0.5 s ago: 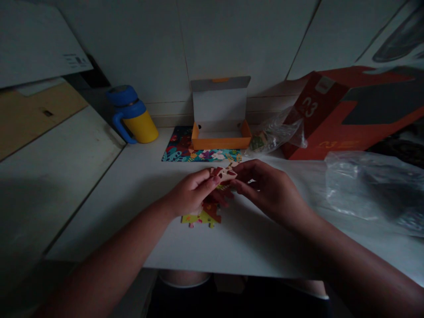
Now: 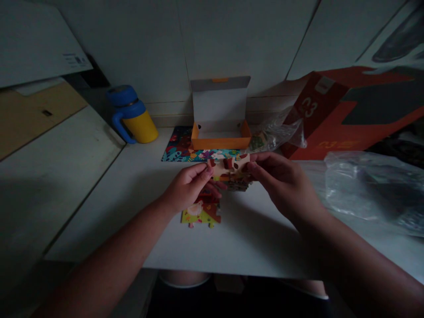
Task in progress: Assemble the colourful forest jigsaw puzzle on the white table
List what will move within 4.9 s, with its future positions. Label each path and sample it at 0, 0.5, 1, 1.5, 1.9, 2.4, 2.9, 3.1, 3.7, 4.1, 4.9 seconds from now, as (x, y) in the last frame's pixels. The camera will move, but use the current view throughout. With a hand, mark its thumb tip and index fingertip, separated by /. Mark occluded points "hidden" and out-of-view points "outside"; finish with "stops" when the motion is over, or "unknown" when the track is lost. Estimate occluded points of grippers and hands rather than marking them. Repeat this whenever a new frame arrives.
cream puzzle piece with brown spots and yellow edge: (239, 164) (243, 180) (241, 182) (236, 181) (232, 180) (232, 174) (231, 169) (230, 169) (227, 170) (228, 170) (275, 183)
cream puzzle piece with brown spots and orange edge: (221, 170) (221, 177) (226, 190) (232, 204) (232, 197) (232, 192) (230, 191) (230, 192) (228, 188) (229, 188) (283, 200)
left hand: (215, 170)/(214, 179) (218, 176)/(216, 183) (227, 197)/(222, 191) (234, 200)/(236, 199) (232, 190)/(231, 191) (234, 194)/(229, 187) (232, 188)/(227, 186) (231, 185)/(226, 187) (228, 182)/(225, 184) (229, 182)/(226, 183) (219, 178)/(214, 185)
right hand: (250, 166)/(245, 164) (246, 172)/(240, 169) (244, 174)/(239, 171) (234, 186)/(231, 183) (239, 184)/(229, 171) (240, 173)/(240, 172) (239, 171)/(244, 170) (239, 172)/(243, 171) (234, 179)/(238, 169) (233, 186)/(239, 183) (282, 188)/(285, 186)

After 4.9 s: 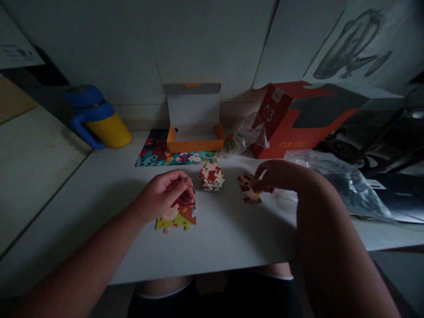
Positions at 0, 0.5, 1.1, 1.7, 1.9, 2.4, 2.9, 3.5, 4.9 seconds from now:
cream puzzle piece with brown spots and yellow edge: (247, 182) hidden hidden hidden hidden hidden hidden (247, 184) (234, 187)
cream puzzle piece with brown spots and orange edge: (252, 196) hidden hidden hidden hidden (249, 209) stops
cream puzzle piece with large red-brown patch: (211, 173) (211, 173) (211, 173) (208, 161) (208, 161) (206, 159) (219, 196) (219, 194) (220, 192)
left hand: (192, 181)/(189, 188) (189, 185)/(186, 191) (188, 189)/(187, 192) (192, 193)/(190, 193) (192, 194)/(191, 193) (181, 184)/(187, 187) (191, 199)/(189, 191) (203, 208)/(209, 204) (207, 208)/(212, 201)
right hand: (253, 186)/(256, 184) (216, 201)/(208, 162) (210, 185)/(212, 156) (205, 172)/(213, 152) (209, 168)/(213, 155) (212, 169)/(217, 155) (229, 203)/(212, 191) (249, 179)/(248, 177) (230, 196)/(226, 188)

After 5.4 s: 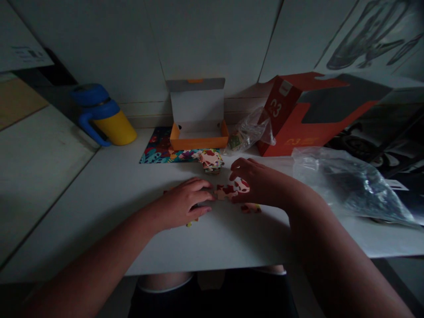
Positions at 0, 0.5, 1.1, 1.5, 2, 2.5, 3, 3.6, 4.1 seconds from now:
cream puzzle piece with brown spots: (211, 159) (211, 159) (211, 159) (211, 159) (211, 159) (211, 159) (212, 158) (207, 183) (224, 196)
left hand: (210, 210)/(214, 203) (211, 211)/(217, 202) (211, 215)/(218, 200) (211, 212)/(216, 199) (197, 180)/(199, 180) (200, 184)/(202, 178) (201, 185)/(203, 178) (200, 188)/(202, 188) (206, 194)/(210, 181)
right hand: (233, 198)/(230, 184) (235, 196)/(229, 188) (239, 194)/(232, 185) (237, 193)/(233, 186) (218, 170)/(219, 155) (213, 167)/(215, 155) (217, 164)/(221, 155) (212, 179)/(211, 168) (229, 196)/(224, 192)

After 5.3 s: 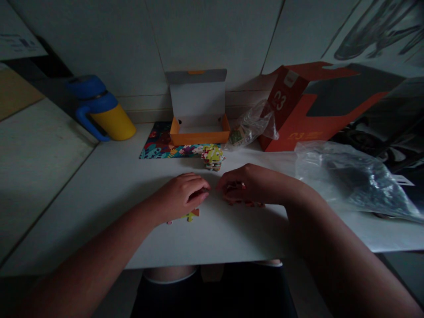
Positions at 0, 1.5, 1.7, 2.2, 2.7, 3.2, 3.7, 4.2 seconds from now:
yellow-green puzzle piece: (213, 154) (213, 154) (213, 154) (213, 154) (213, 154) (213, 155) (216, 155) (234, 146)
left hand: (207, 194)/(209, 195) (229, 206)/(224, 190) (232, 209)/(234, 193) (234, 210)/(249, 202) (207, 165)/(210, 159) stops
right hand: (232, 197)/(223, 200) (242, 175)/(242, 176) (241, 175)/(243, 176) (242, 174)/(243, 176) (226, 161)/(227, 151) (220, 162)/(221, 152) (221, 162)/(225, 152) (239, 148)/(240, 143)

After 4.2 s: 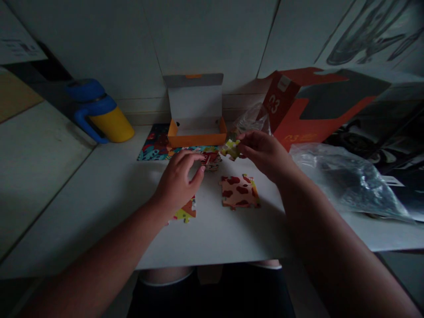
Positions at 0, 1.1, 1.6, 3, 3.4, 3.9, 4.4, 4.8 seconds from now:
cream puzzle piece with brown spots: (231, 200) (232, 201) (235, 203) (238, 206) stops
yellow-green puzzle piece: (231, 148) (243, 167) (248, 169) stops
left hand: (202, 167)/(206, 161) (222, 210)/(231, 198) (222, 219)/(233, 205) (234, 232)/(244, 201) (234, 233)/(245, 202) (236, 234)/(245, 202) (237, 233)/(244, 200) (231, 213)/(232, 194)
right hand: (235, 150)/(236, 145) (249, 169)/(241, 162) (250, 163)/(244, 162) (247, 176)/(242, 173) (246, 174)/(247, 172) (245, 174)/(246, 173) stops

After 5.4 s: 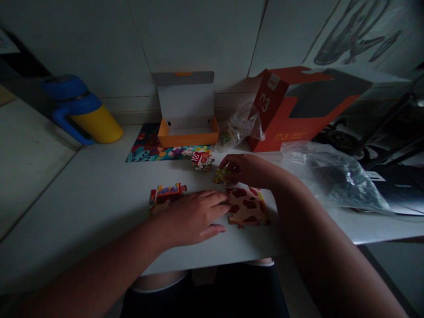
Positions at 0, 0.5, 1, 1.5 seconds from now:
left hand: (223, 230)/(231, 211) (224, 230)/(229, 215) (223, 224)/(225, 213) (194, 167)/(190, 159)
right hand: (229, 178)/(220, 171) (227, 180)/(217, 174) (225, 178)/(220, 176) (212, 162)/(212, 156)

